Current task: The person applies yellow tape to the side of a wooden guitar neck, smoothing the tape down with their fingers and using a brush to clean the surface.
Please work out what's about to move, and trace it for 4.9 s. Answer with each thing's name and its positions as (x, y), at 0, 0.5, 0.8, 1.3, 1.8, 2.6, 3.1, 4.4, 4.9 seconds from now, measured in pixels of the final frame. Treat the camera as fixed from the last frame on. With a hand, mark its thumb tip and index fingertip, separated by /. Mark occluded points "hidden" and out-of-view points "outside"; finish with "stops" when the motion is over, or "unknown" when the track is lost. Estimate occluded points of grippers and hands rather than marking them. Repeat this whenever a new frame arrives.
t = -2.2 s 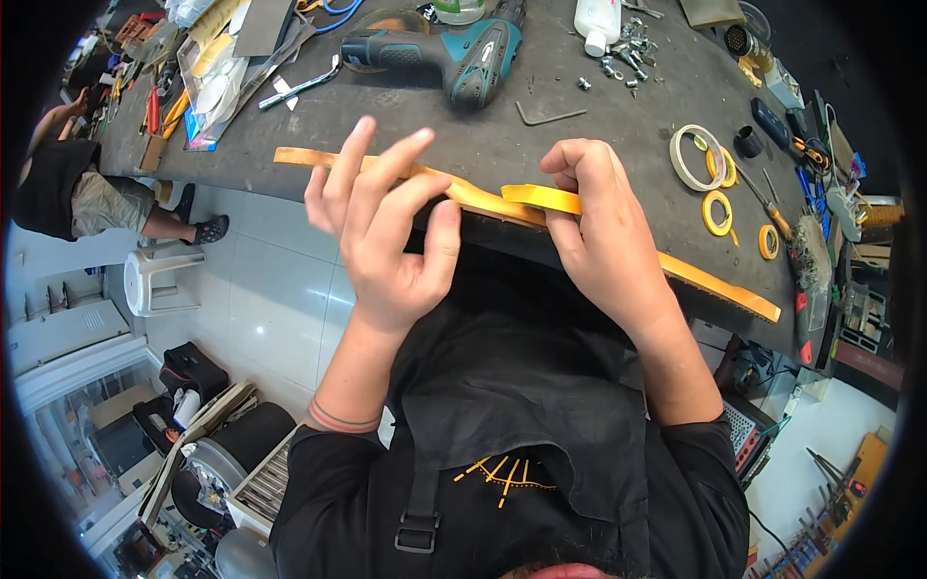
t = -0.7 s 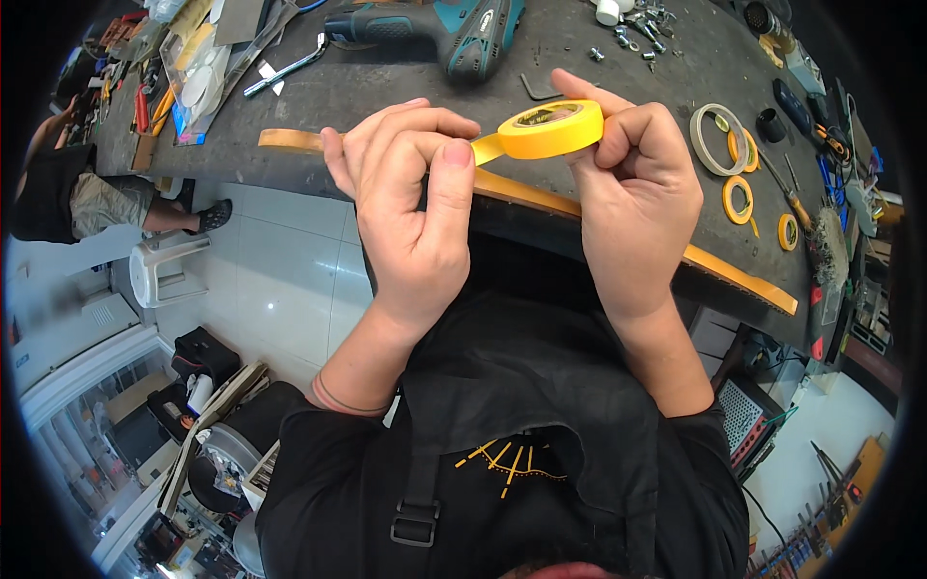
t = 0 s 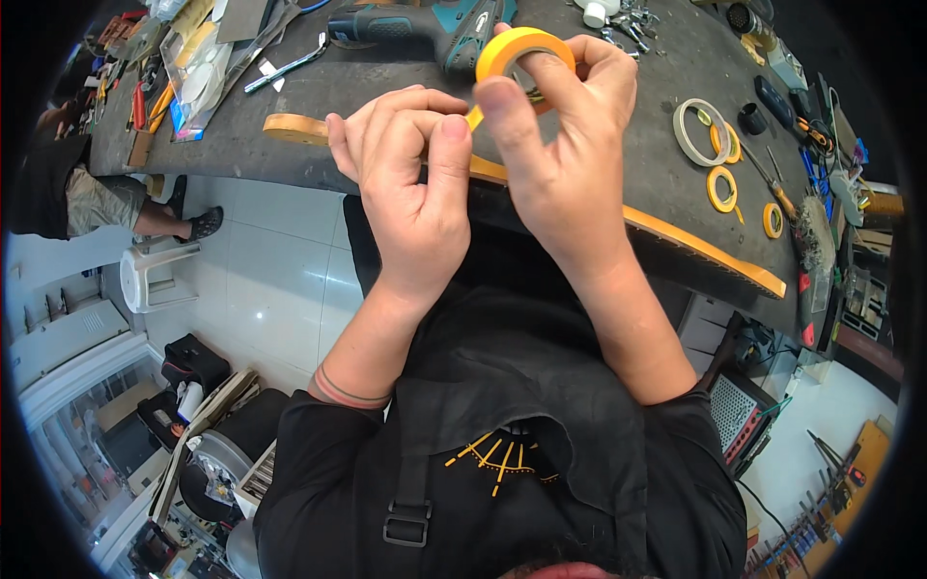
wooden guitar neck: (500, 174) (531, 183) (540, 191) (547, 197) (540, 196) stops
wide yellow tape roll: (524, 64) (629, 65) (789, 240) (802, 304) stops
left hand: (461, 120)/(464, 141) (445, 126)/(450, 144) (467, 151)/(456, 171) (457, 178)/(438, 188) (452, 174)/(436, 181) (457, 175)/(435, 183) (456, 176)/(434, 184) (453, 176)/(430, 185) (443, 176)/(457, 174)
right hand: (455, 105)/(505, 78) (566, 52)/(616, 17) (764, 213)/(798, 196) (794, 278)/(814, 274) (784, 285)/(804, 275) stops

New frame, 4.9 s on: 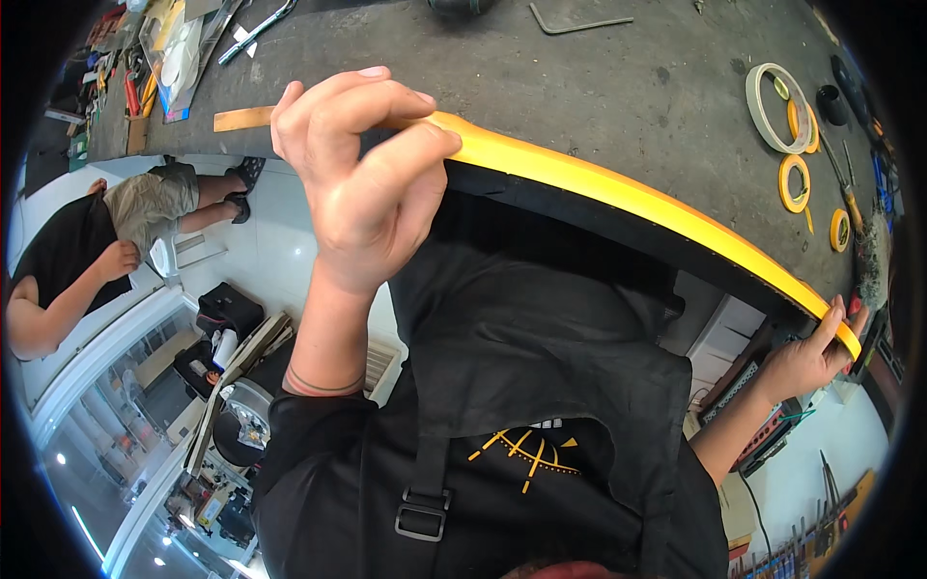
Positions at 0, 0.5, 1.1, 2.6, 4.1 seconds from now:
wooden guitar neck: (565, 171) (567, 170) (574, 171) (602, 179) (610, 196)
left hand: (438, 143)/(450, 145) (462, 171)/(486, 170) (486, 175)/(506, 177) (542, 214)/(588, 200) (621, 253)/(680, 240)

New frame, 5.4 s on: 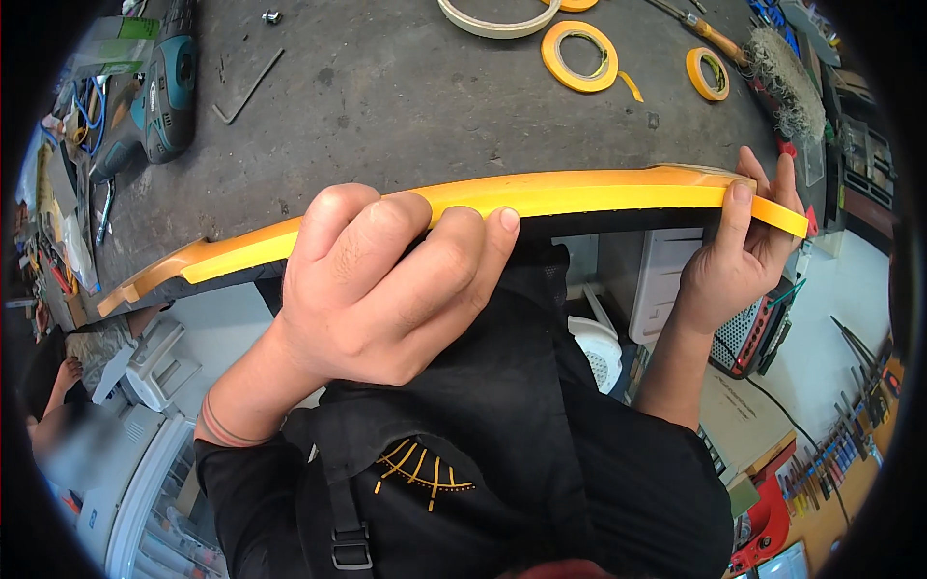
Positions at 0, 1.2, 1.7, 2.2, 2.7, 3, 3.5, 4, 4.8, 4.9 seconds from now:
wooden guitar neck: (398, 211) (418, 207) (426, 210) (443, 204) (451, 203) (458, 200) (463, 196) (445, 204) (398, 160) (404, 160)
wide yellow tape roll: (778, 217) (774, 219) (771, 218) (769, 217) (768, 216) (769, 216) (768, 215) (772, 215) (772, 185) (770, 183)
left hand: (442, 262)/(506, 215) (525, 263)/(600, 209) (565, 248)/(638, 206) (582, 245)/(657, 206) (593, 244)/(666, 205) (604, 244)/(674, 205) (616, 242)/(681, 204) (654, 247)/(684, 203) (653, 247)/(674, 186) (658, 247)/(684, 184)
right hand: (740, 180)/(779, 157) (730, 183)/(776, 154) (723, 184)/(771, 152) (719, 181)/(770, 149) (717, 179)/(769, 149) (716, 180)/(770, 149) (716, 179)/(767, 148) (720, 177)/(769, 146) (730, 156)/(746, 123) (731, 156)/(746, 124)

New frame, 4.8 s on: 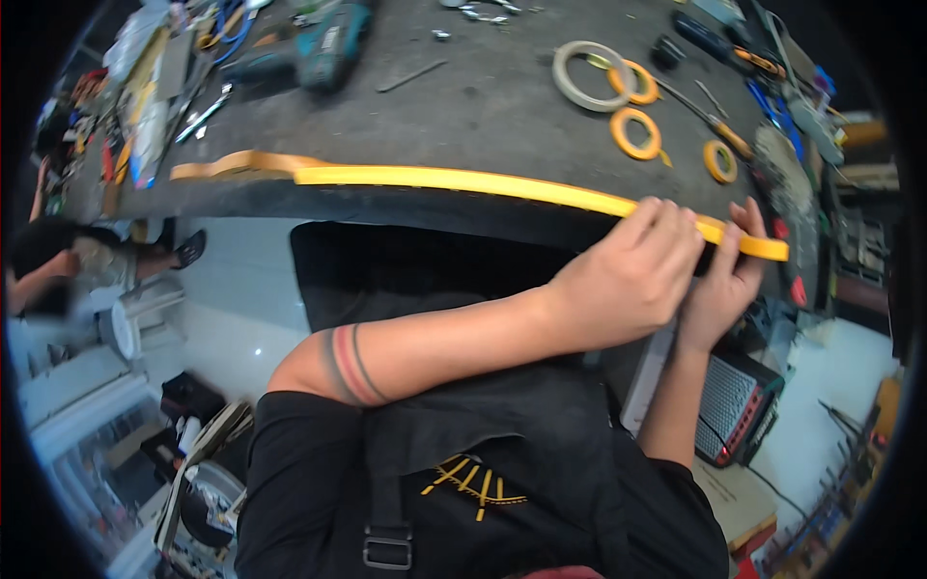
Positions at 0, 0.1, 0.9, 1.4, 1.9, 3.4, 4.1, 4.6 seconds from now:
wooden guitar neck: (485, 182) (492, 183) (459, 179) (454, 180) (528, 195) (614, 212) (623, 212) (623, 213)
wide yellow tape roll: (763, 248) (762, 246) (762, 252) (762, 250) (758, 250) (775, 262) (775, 263) hidden
left hand: (670, 280)/(688, 232) (674, 280)/(695, 231) (476, 240)/(518, 186) (354, 213)/(367, 162) (538, 235)/(595, 183) unknown
right hand: (732, 225)/(746, 202) (732, 225)/(746, 202) (738, 233)/(738, 213) (740, 233)/(742, 210) (723, 230)/(729, 211) (742, 244)/(744, 237) (741, 246)/(743, 239) unknown

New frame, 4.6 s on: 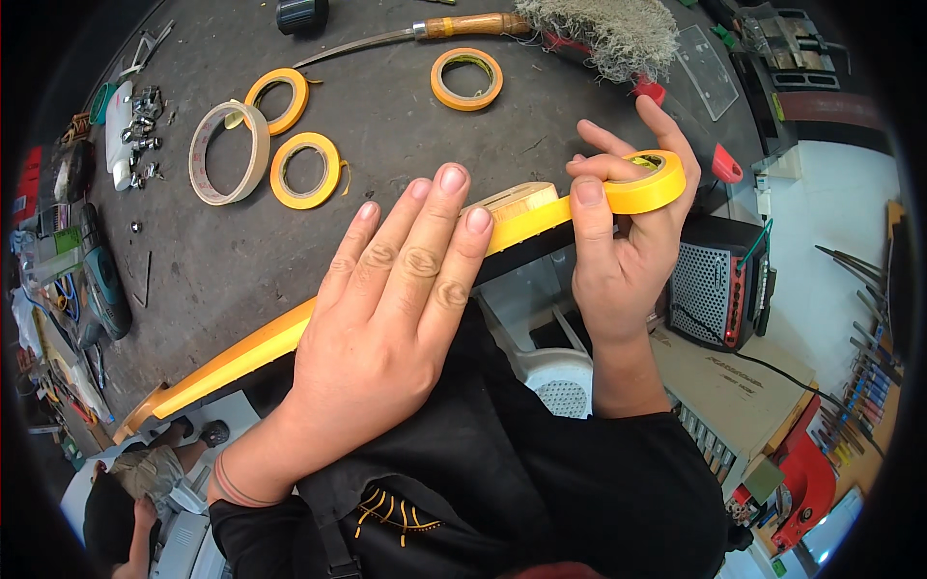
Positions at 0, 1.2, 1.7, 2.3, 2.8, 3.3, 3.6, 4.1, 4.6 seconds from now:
wooden guitar neck: (319, 311) (317, 315) (318, 318) (285, 321) (281, 310) (264, 340) (251, 341) (234, 316) (248, 308)
wide yellow tape roll: hidden (635, 175) (584, 143) (579, 124) stops
left hand: (418, 280)/(476, 205) (447, 279)/(531, 212) (460, 274)/(556, 216) (434, 254)/(493, 168) (443, 289)/(465, 208) (341, 331)/(317, 281) (299, 334)/(267, 296) (317, 341)/(278, 285) (169, 396)/(145, 367)

